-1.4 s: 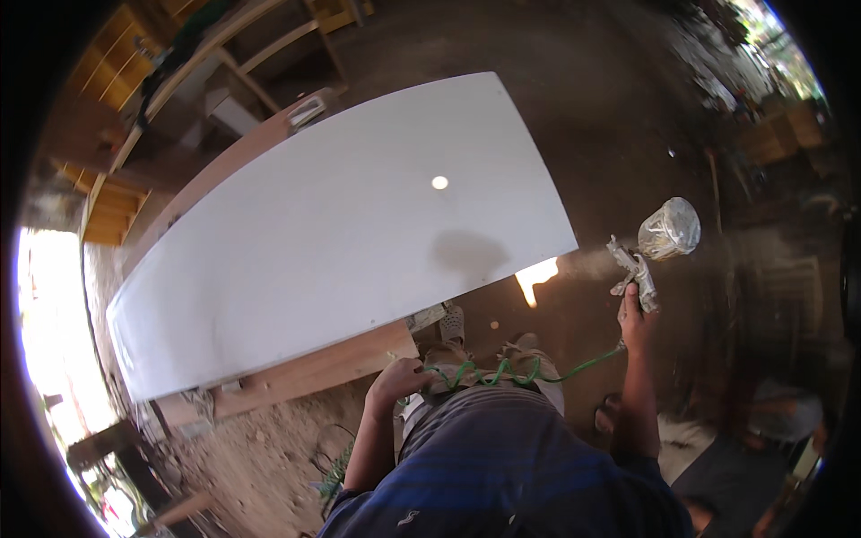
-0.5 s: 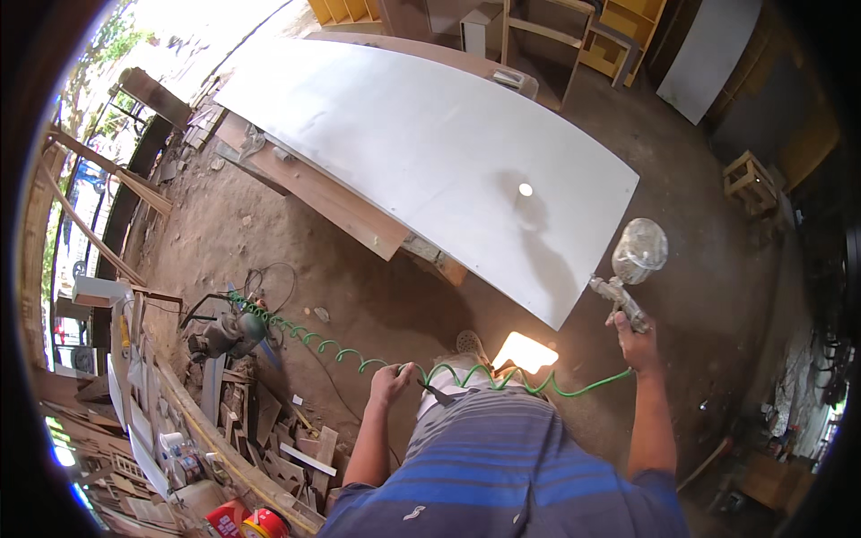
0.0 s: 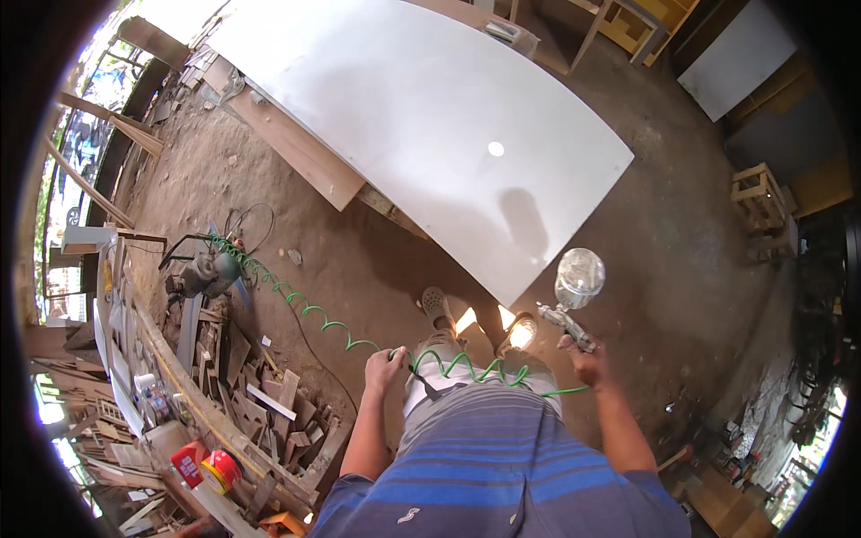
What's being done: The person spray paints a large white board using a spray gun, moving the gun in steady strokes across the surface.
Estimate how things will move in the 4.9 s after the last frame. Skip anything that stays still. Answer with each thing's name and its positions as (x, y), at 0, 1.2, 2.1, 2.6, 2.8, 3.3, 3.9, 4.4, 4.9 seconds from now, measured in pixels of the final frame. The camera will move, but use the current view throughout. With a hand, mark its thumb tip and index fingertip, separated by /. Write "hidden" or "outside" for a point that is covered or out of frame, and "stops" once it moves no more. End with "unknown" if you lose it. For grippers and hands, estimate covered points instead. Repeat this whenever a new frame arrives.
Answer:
metal spray gun with paint cup: (570, 301) (595, 293) (613, 270) (642, 227) (652, 214) (613, 263) (559, 343) (571, 342) (554, 324)
green coiled air hose: (404, 356) (411, 345) (415, 344) (424, 346) (425, 345) (404, 346) (394, 335) stops
left hand: (405, 348)/(399, 363) (411, 336)/(402, 346) (414, 337)/(404, 349) (423, 337)/(414, 350) (423, 336)/(415, 349) (403, 338)/(391, 349) (397, 329)/(381, 336) stops
right hand: (565, 339)/(564, 323) (578, 326)/(585, 309) (596, 296)/(599, 281) (627, 246)/(628, 238) (632, 232)/(630, 229) (600, 288)/(602, 276) (546, 378)/(548, 357) (547, 372)/(554, 351) (534, 348)/(541, 334)

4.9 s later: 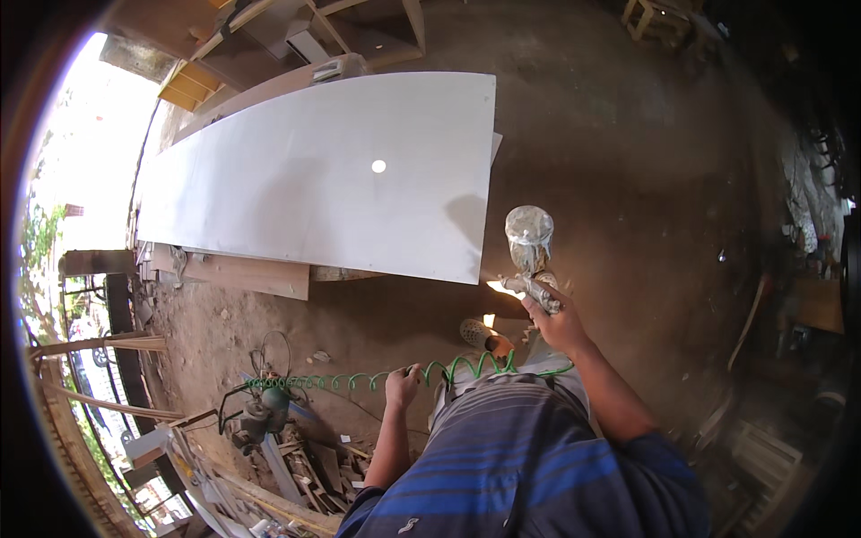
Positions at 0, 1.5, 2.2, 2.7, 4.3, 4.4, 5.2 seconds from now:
metal spray gun with paint cup: (529, 269) (537, 71) (537, 99) (536, 65) (546, 103) (544, 111) (535, 70)
green coiled air hose: (421, 370) (460, 342) stops
left hand: (416, 364)/(415, 376) (457, 337)/(457, 353) (450, 342)/(450, 356) stops
right hand: (524, 302)/(525, 285) (525, 92)/(526, 93) (531, 119)/(537, 130) (524, 83)/(526, 89) (540, 124)/(545, 132) (539, 131)/(545, 139) (524, 86)/(526, 90)

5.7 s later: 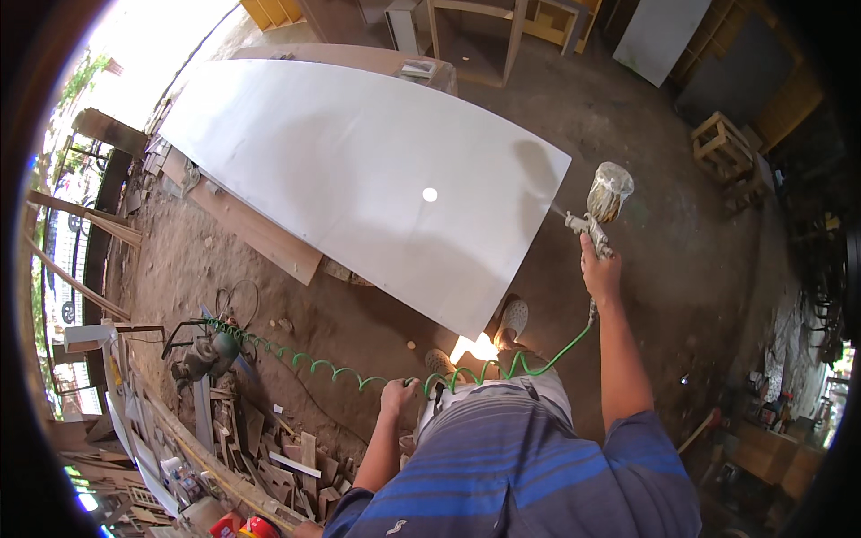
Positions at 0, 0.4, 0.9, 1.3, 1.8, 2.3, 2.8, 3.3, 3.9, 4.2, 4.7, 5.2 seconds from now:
metal spray gun with paint cup: (597, 219) (561, 289) (558, 296) (588, 252) (567, 296) (550, 318) (596, 225) (624, 170) (587, 233) (548, 284) (500, 296) (415, 242)
green coiled air hose: (418, 382) (406, 392) (403, 394) (403, 397) (406, 395) (407, 392) (423, 390) (456, 383) (455, 392) (455, 407) (452, 417) (446, 429)
left hand: (417, 380)/(411, 388) (404, 390)/(399, 394) (403, 391)/(398, 398) (402, 395)/(396, 403) (404, 394)/(398, 400) (404, 390)/(399, 396) (418, 388)/(414, 396) (453, 380)/(450, 390) (460, 386)/(457, 396) (457, 402)/(455, 410) (456, 412)/(457, 421) (450, 425)/(456, 432)
right hand: (584, 236)/(584, 249) (551, 314)/(552, 302) (548, 322)/(547, 315) (572, 268)/(569, 269) (555, 319)/(556, 308) (543, 341)/(540, 338) (583, 243)/(583, 250) (610, 182)/(608, 194) (587, 257)/(590, 268) (555, 313)/(557, 318) (514, 324)/(509, 310) (425, 268)/(423, 262)

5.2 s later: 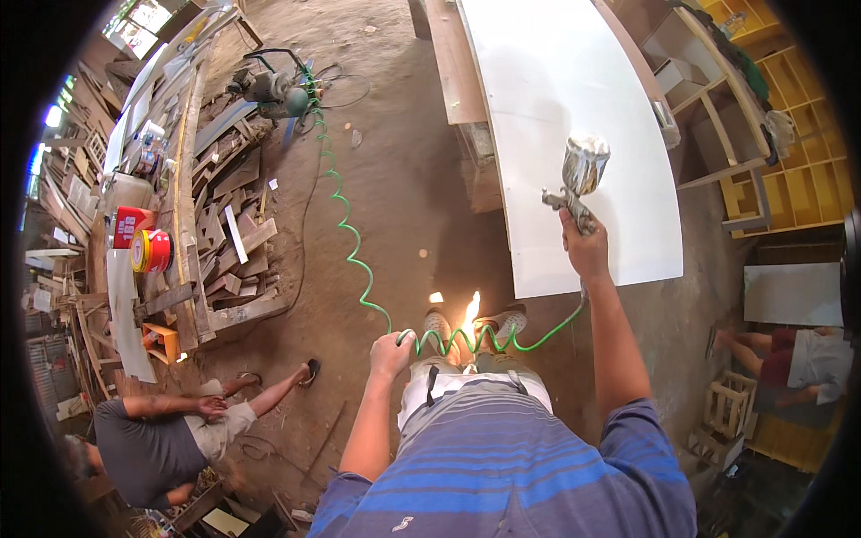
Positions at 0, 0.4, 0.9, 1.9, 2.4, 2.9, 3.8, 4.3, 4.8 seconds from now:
metal spray gun with paint cup: (574, 191) (575, 197) (573, 288) (569, 206) (548, 117) (532, 79) (533, 86) (520, 47) (507, 16)
green coiled air hose: (405, 334) (401, 332) (402, 330) (371, 292) (362, 247) (348, 178) (360, 171) (341, 162) (328, 141)
left hand: (413, 334)/(406, 345) (410, 333)/(404, 344) (411, 332)/(402, 340) (379, 291)/(374, 304) (367, 247)/(363, 266) (353, 178)/(345, 196) (366, 170)/(357, 187) (346, 161)/(338, 181) (333, 140)/(327, 160)
right hand: (562, 213)/(559, 208) (563, 217)/(562, 211) (562, 312)/(565, 303) (556, 225)/(557, 214) (533, 132)/(534, 128) (514, 90)/(517, 91) (518, 95)/(523, 95) (505, 53)/(510, 56) (492, 22)/(498, 25)

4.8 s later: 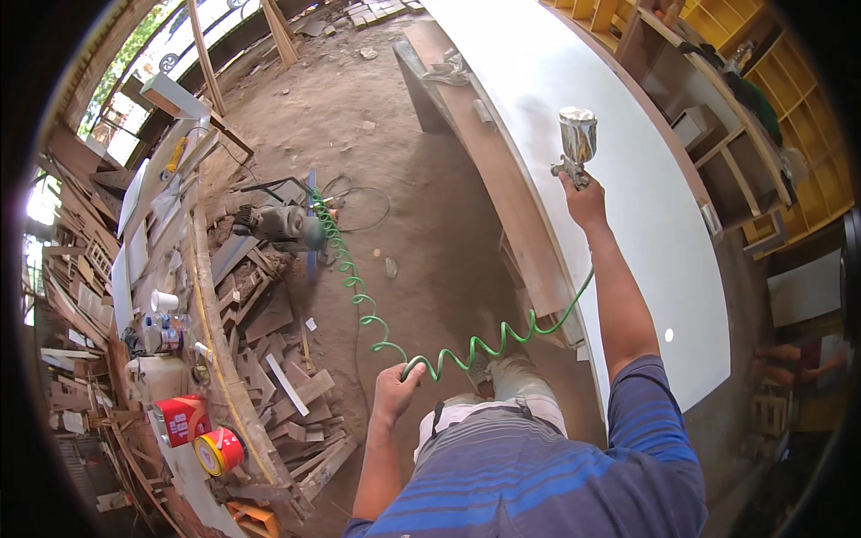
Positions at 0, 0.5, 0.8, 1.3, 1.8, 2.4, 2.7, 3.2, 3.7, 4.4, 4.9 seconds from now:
metal spray gun with paint cup: (576, 160) (579, 172) (588, 191) (562, 144) (537, 97) (534, 86) (552, 119) (584, 185) (584, 184) (518, 80) (489, 42)
green coiled air hose: (413, 362) (400, 310) (408, 267) (402, 239) (388, 197) (387, 168) (405, 176) (439, 204) (438, 207) (386, 156) (371, 133)
left hand: (422, 365)/(419, 382) (410, 312)/(404, 330) (421, 267)/(412, 284) (411, 240)/(402, 257) (397, 196)/(388, 215) (395, 166)/(386, 184) (414, 175)/(400, 192) (449, 204)/(431, 218) (450, 209)/(430, 222) (393, 153)/(384, 171) (376, 130)/(367, 147)
right hand: (563, 173)/(565, 170) (568, 186)/(569, 180) (580, 210)/(579, 208) (553, 157)/(554, 155) (526, 107)/(528, 108) (524, 95)/(529, 97) (545, 129)/(549, 131) (578, 202)/(581, 200) (578, 199)/(582, 198) (510, 89)/(513, 89) (482, 49)/(485, 50)

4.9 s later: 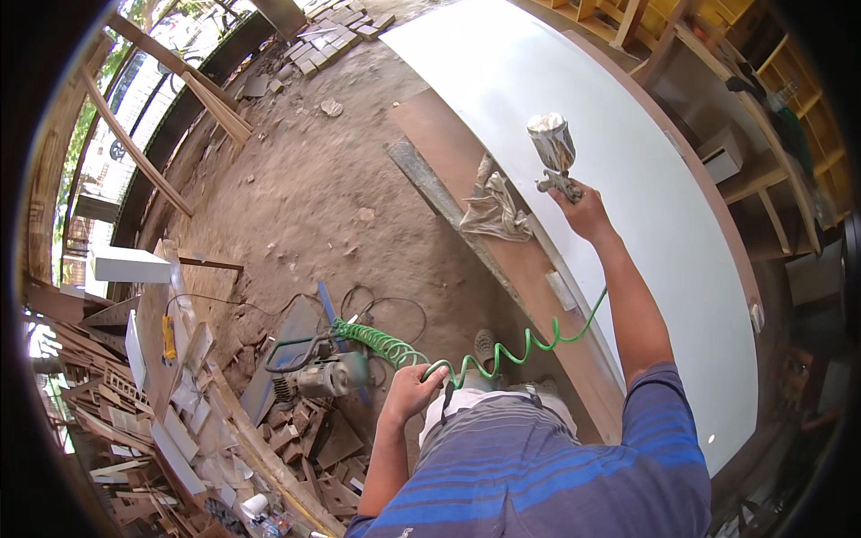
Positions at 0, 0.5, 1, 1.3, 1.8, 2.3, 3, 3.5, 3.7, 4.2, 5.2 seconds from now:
metal spray gun with paint cup: (558, 171) (554, 169) (574, 193) (540, 162) (486, 103) (475, 82) (488, 95) (438, 47) (430, 37) (460, 67) (436, 112)
green coiled air hose: (435, 366) (430, 357) (432, 350) (416, 346) (380, 287) (362, 248) (368, 196) (345, 151) (341, 142) (352, 128) (365, 138)
left hand: (445, 370)/(436, 382) (440, 361)/(433, 375) (443, 353)/(435, 366) (424, 347)/(421, 360) (387, 286)/(383, 304) (370, 245)/(366, 265) (375, 194)/(365, 213) (350, 146)/(344, 163) (346, 137)/(338, 155) (357, 124)/(349, 139) (363, 137)/(369, 134)
right hand: (553, 192)/(551, 183) (548, 188)/(549, 182) (569, 215)/(569, 206) (533, 182)/(535, 174) (479, 121)/(482, 115) (468, 97)/(472, 95) (482, 108)/(486, 106) (431, 57)/(438, 58) (421, 47)/(428, 49) (450, 75)/(460, 76) (396, 123)/(424, 119)

